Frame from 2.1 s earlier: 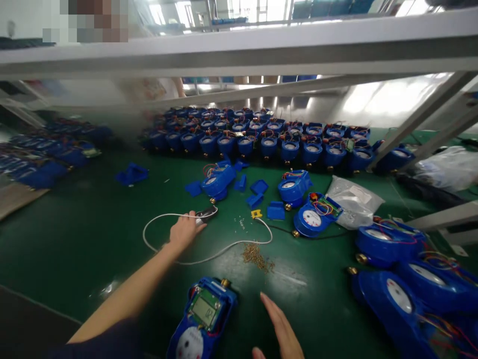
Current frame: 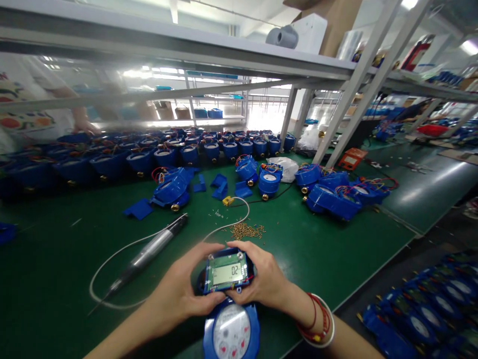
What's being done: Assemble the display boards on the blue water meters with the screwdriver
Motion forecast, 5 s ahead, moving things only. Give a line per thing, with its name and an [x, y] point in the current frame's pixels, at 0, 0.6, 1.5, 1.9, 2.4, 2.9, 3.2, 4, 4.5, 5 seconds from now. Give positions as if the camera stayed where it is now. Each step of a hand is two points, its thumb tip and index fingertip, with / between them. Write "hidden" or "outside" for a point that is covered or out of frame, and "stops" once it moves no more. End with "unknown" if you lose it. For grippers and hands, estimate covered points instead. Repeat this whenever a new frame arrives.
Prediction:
left hand: [220, 291]/[225, 250] [224, 283]/[229, 251] [221, 283]/[232, 249] [222, 282]/[234, 248] [224, 286]/[235, 249] [224, 286]/[235, 251] [222, 287]/[235, 250] [225, 292]/[235, 250] [231, 290]/[230, 255] [227, 278]/[223, 248]
right hand: [230, 290]/[229, 245] [232, 277]/[227, 245] [233, 295]/[229, 240] [227, 303]/[228, 241] [228, 298]/[228, 242] [225, 297]/[228, 243] [226, 296]/[227, 243] [228, 289]/[227, 245] [229, 295]/[239, 241] [241, 311]/[246, 240]

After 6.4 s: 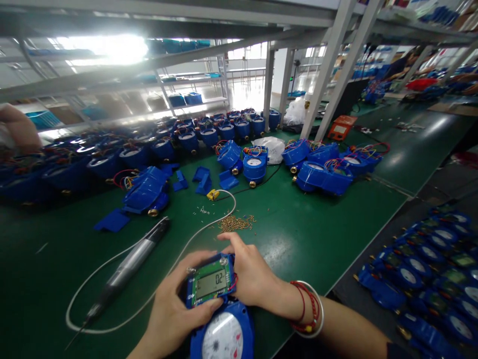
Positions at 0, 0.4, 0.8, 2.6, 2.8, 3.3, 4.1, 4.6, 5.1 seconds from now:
blue water meter with open housing: [220, 315] [219, 316] [218, 315] [223, 294] [223, 300] [217, 313] [219, 321] stops
left hand: [215, 293]/[209, 257] [216, 291]/[207, 258] [216, 291]/[207, 258] [224, 298]/[217, 260] [227, 300]/[219, 261] [207, 291]/[213, 261] [216, 302]/[215, 259] [214, 297]/[210, 262] [209, 305]/[207, 264]
right hand: [222, 284]/[217, 240] [223, 315]/[228, 234] [233, 325]/[231, 269] unknown

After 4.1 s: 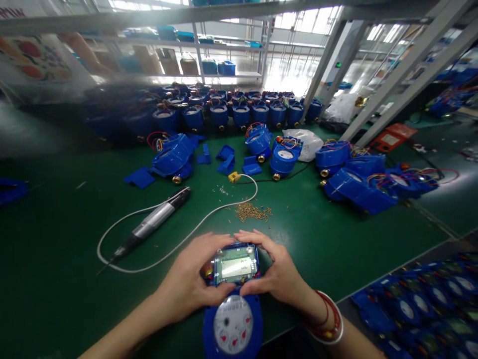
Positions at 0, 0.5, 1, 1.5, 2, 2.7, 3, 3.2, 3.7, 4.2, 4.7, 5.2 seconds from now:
blue water meter with open housing: [234, 301] [235, 303] [234, 302] [235, 300] [233, 296] [236, 290] [235, 287] [236, 283] [233, 279] [230, 285] [233, 296] [233, 302]
left hand: [229, 281]/[236, 243] [232, 278]/[233, 245] [225, 283]/[228, 246] [232, 279]/[231, 244] [230, 278]/[227, 247] [234, 283]/[233, 248] [233, 284]/[232, 245] [233, 283]/[235, 245] [229, 285]/[233, 238] [220, 285]/[227, 244] [217, 288]/[229, 244] [217, 288]/[228, 242]
right hand: [237, 300]/[241, 239] [231, 290]/[231, 244] [236, 267]/[227, 243] [235, 265]/[228, 244] [257, 302]/[263, 246] [253, 312]/[255, 268] [260, 290]/[253, 268] [266, 284]/[255, 268] [240, 298]/[237, 239] [239, 297]/[235, 246] [235, 295]/[234, 246] [234, 292]/[234, 247]

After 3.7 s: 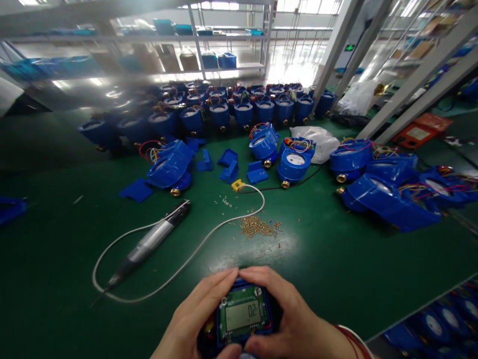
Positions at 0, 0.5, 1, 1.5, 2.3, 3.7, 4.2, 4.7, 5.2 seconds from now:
blue water meter with open housing: [240, 337] [237, 342] [241, 356] outside outside hidden hidden hidden [228, 335]
silver and black corded electric screwdriver: [149, 243] [149, 243] [149, 243] [149, 243] [149, 243] [149, 243] [149, 243] [149, 243] [180, 228]
small blue plastic cover: [137, 190] [137, 190] [137, 190] [137, 190] [137, 190] [122, 188] [157, 184] [182, 189] [187, 187]
left hand: [236, 337]/[239, 276] [225, 338]/[232, 282] [221, 336]/[234, 281] [221, 342]/[234, 278] [231, 350]/[240, 288] [124, 182]/[119, 175] [157, 182]/[150, 174] [172, 189]/[172, 185] [188, 233]/[181, 215]
right hand: outside/[243, 279] [248, 354]/[241, 286] [243, 353]/[241, 283] [242, 349]/[241, 283] [239, 349]/[241, 284] unknown

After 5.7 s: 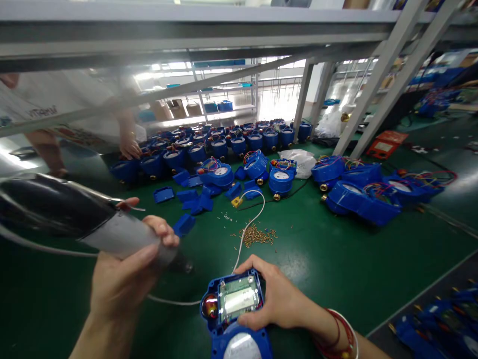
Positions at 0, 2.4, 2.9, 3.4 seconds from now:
blue water meter with open housing: [239, 324] [239, 323] [240, 335] [238, 329]
silver and black corded electric screwdriver: [108, 231] hidden hidden [76, 284]
right hand: [241, 333]/[238, 278] [242, 335]/[228, 263] [241, 332]/[228, 277] [243, 331]/[229, 278]

